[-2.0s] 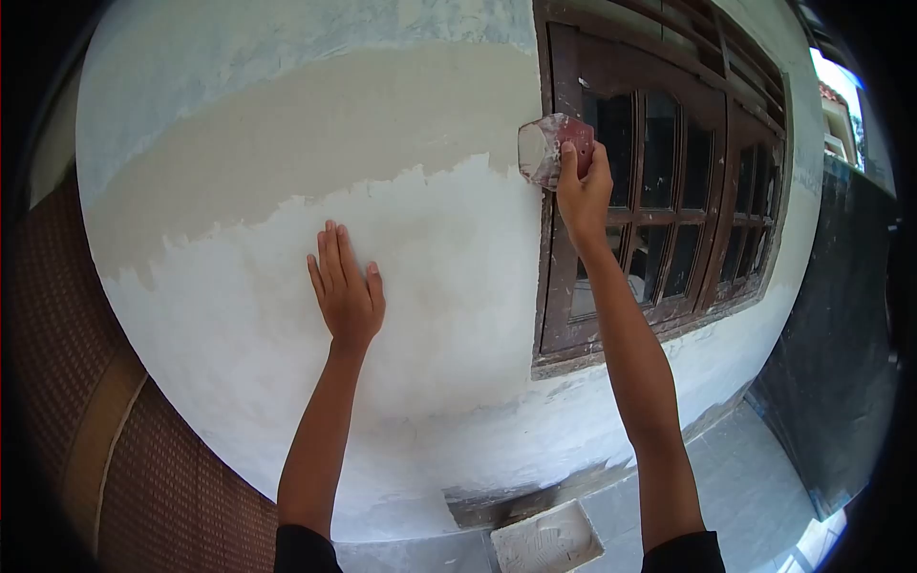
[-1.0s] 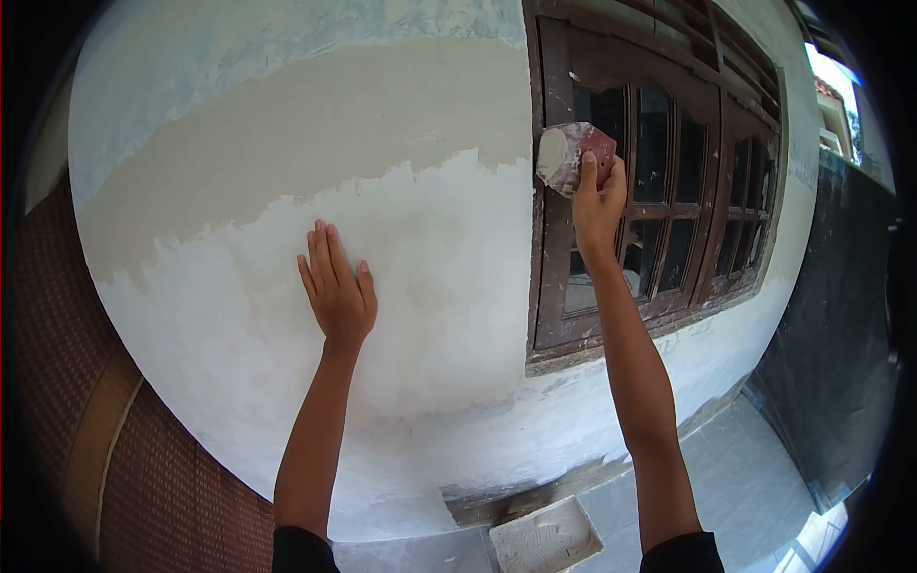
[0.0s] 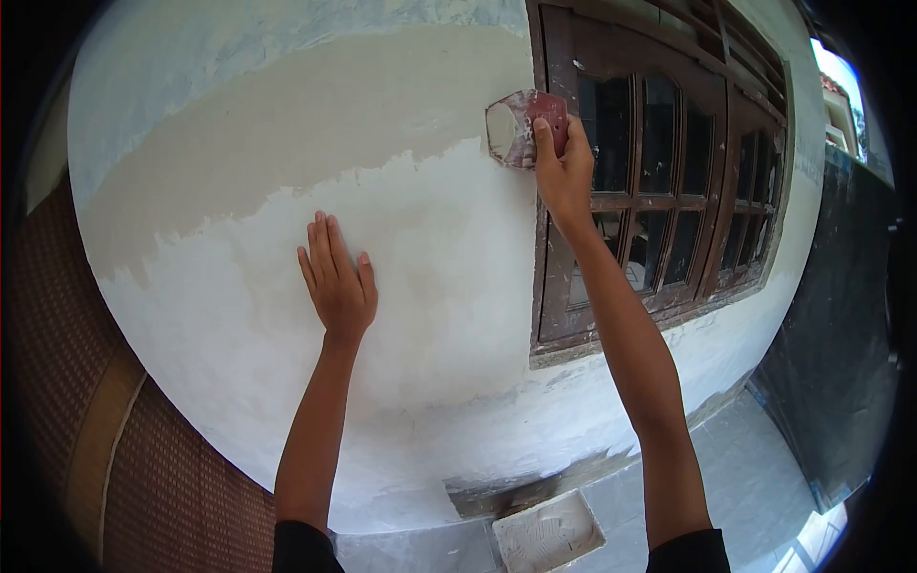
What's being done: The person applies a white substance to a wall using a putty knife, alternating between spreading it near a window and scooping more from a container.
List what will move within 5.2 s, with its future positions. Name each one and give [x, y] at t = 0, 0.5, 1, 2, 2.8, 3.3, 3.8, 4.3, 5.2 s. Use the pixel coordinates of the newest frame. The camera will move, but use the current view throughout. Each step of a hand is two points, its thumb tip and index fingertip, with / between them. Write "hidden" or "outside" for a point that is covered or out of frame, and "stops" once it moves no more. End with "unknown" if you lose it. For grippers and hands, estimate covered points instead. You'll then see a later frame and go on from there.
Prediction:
red plastic putty knife: [524, 127] [540, 124] [580, 133] [557, 133] [578, 143] [575, 135] [548, 124] [541, 140] [522, 126]
right hand: [547, 121]/[551, 124] [554, 117]/[560, 118] [578, 125]/[583, 126] [571, 126]/[574, 129] [581, 138]/[586, 141] [586, 130]/[589, 133] [566, 120]/[567, 120] [567, 135]/[569, 134] [541, 119]/[547, 119]

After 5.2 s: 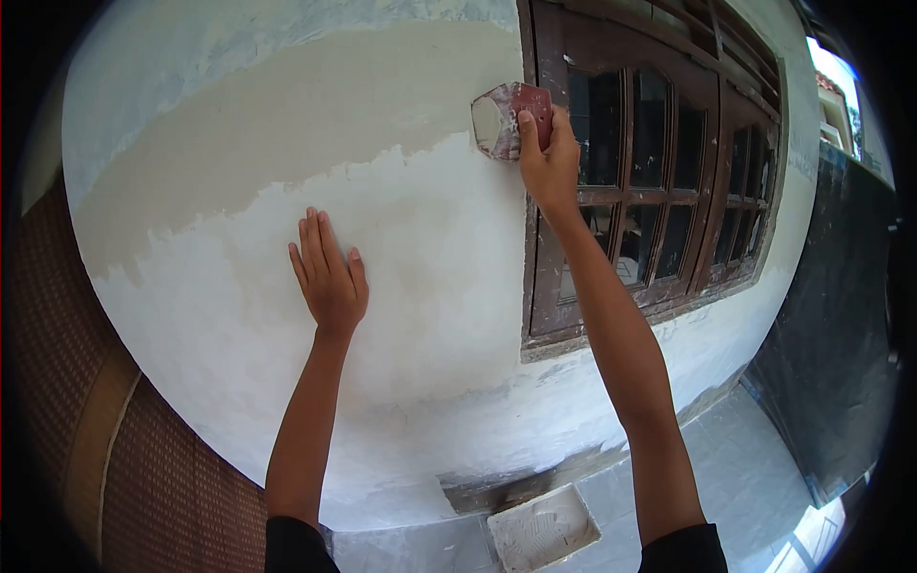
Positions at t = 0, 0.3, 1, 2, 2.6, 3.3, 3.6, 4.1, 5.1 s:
red plastic putty knife: [512, 120] [546, 117] [565, 131] [518, 123] [565, 138] [530, 130] [576, 154] [596, 305] [572, 514]
right hand: [530, 113]/[537, 113] [561, 110]/[561, 111] [568, 123]/[574, 122] [541, 117]/[546, 118] [569, 130]/[574, 131] [549, 128]/[552, 130] [589, 150]/[590, 152] [609, 300]/[601, 295] [577, 512]/[576, 508]

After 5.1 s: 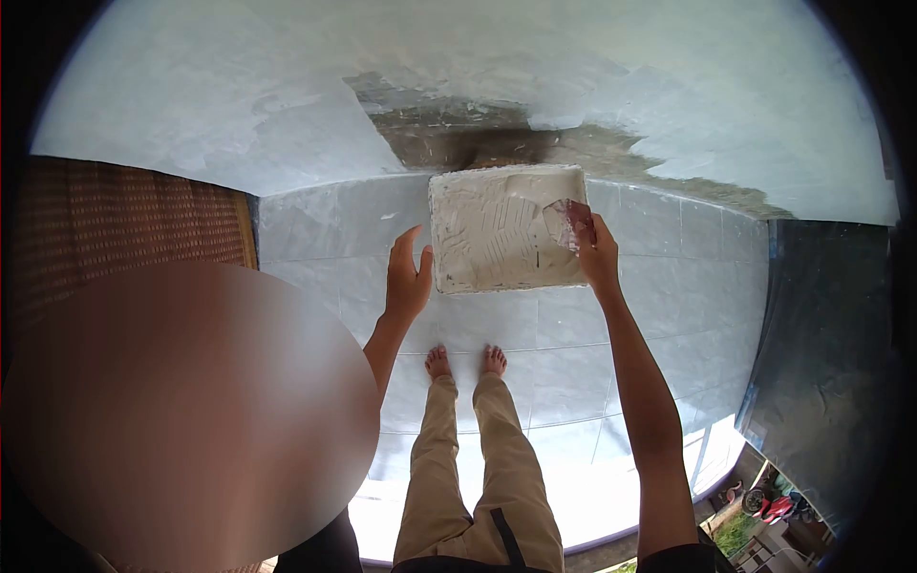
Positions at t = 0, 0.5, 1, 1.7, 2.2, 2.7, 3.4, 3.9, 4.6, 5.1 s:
red plastic putty knife: [569, 223] [531, 238] [526, 271] [537, 262] [515, 264] [531, 244] [626, 18] hidden hidden hidden
left hand: [427, 249]/[420, 227] [450, 256]/[429, 234] [454, 256]/[430, 235] unknown
right hand: [579, 224]/[578, 216] [541, 244]/[531, 234] [539, 267]/[531, 262] [537, 253]/[537, 249] [518, 259]/[517, 253] [532, 236]/[530, 239] [671, 45]/[620, 3] unknown

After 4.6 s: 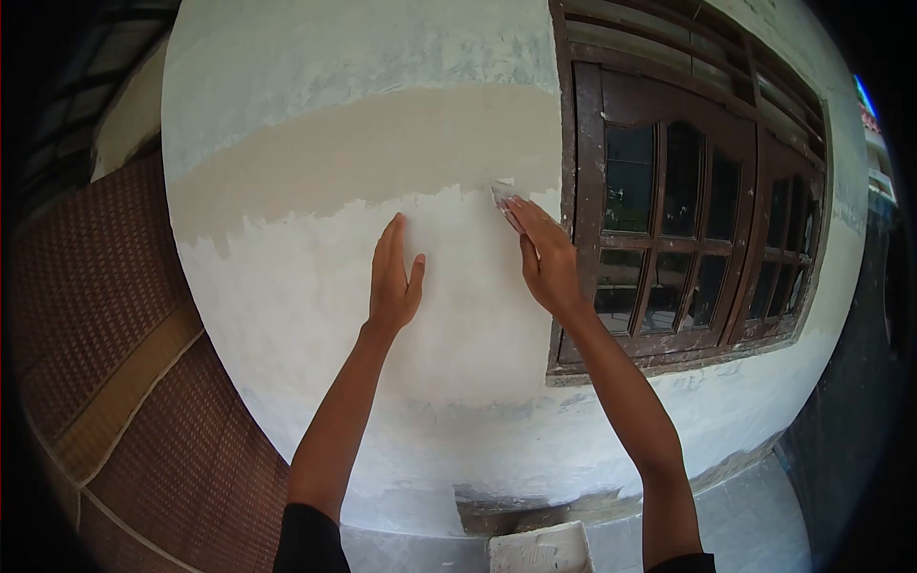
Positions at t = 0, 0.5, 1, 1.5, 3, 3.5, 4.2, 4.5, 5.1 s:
red plastic putty knife: [510, 206] [502, 204] [506, 214] [525, 209] [532, 196] [556, 203] [548, 187] [584, 193] [562, 182]
right hand: [525, 233]/[516, 201] [506, 232]/[492, 206] [510, 243]/[495, 219] [526, 223]/[532, 206] [542, 195]/[554, 193] [564, 199]/[573, 198] [561, 185]/[567, 184] [586, 187]/[590, 186] [570, 180]/[574, 177]

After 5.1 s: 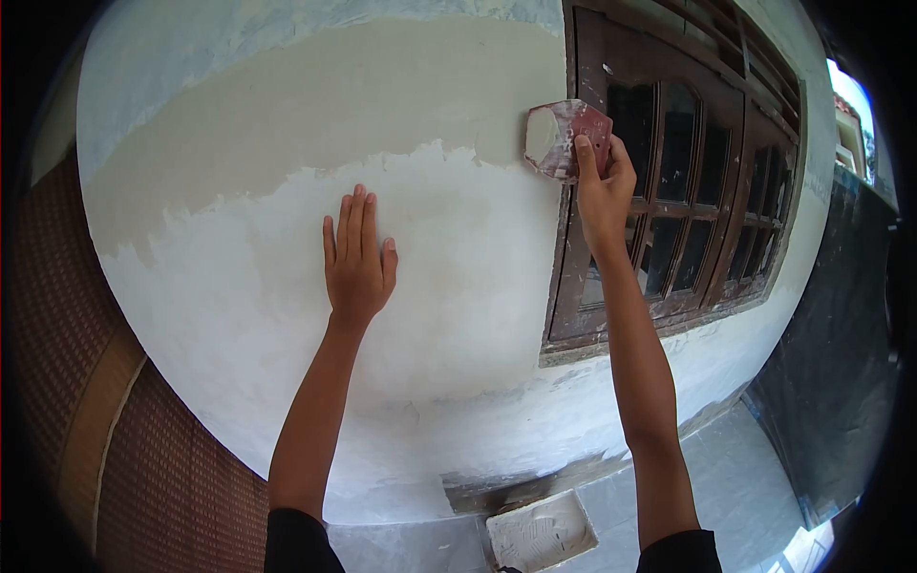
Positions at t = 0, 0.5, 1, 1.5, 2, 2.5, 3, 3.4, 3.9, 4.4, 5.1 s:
red plastic putty knife: [567, 139] [556, 143] [525, 143] [521, 138] [529, 145] [525, 141] [546, 141] [539, 137] [614, 206] [613, 310] [603, 473]
right hand: [580, 138]/[581, 134] [577, 143]/[578, 139] [546, 141]/[552, 136] [546, 135]/[554, 131] [546, 144]/[553, 142] [550, 139]/[553, 136] [561, 141]/[568, 136] [560, 134]/[563, 131] [628, 206]/[626, 201] [627, 312]/[624, 301] [610, 469]/[607, 467]

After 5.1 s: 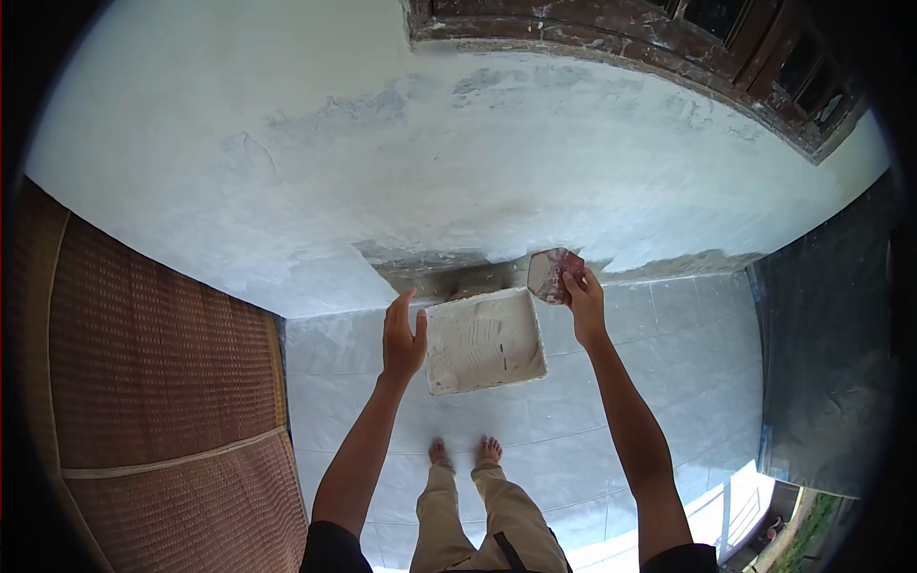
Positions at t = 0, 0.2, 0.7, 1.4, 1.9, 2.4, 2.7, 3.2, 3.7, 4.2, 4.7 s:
red plastic putty knife: [556, 275] [532, 313] [510, 344] [504, 364] [499, 365] [513, 365] [515, 355] [497, 333] [481, 198] hidden hidden
left hand: [420, 312]/[413, 290] [434, 337]/[426, 317] [441, 367]/[428, 348] stops
right hand: [565, 271]/[563, 267] [541, 309]/[540, 304] [519, 342]/[513, 337] [514, 362]/[509, 357] [504, 362]/[499, 358] [512, 357]/[510, 356] [512, 349]/[509, 350] [503, 323]/[491, 323] [513, 198]/[479, 179] unknown

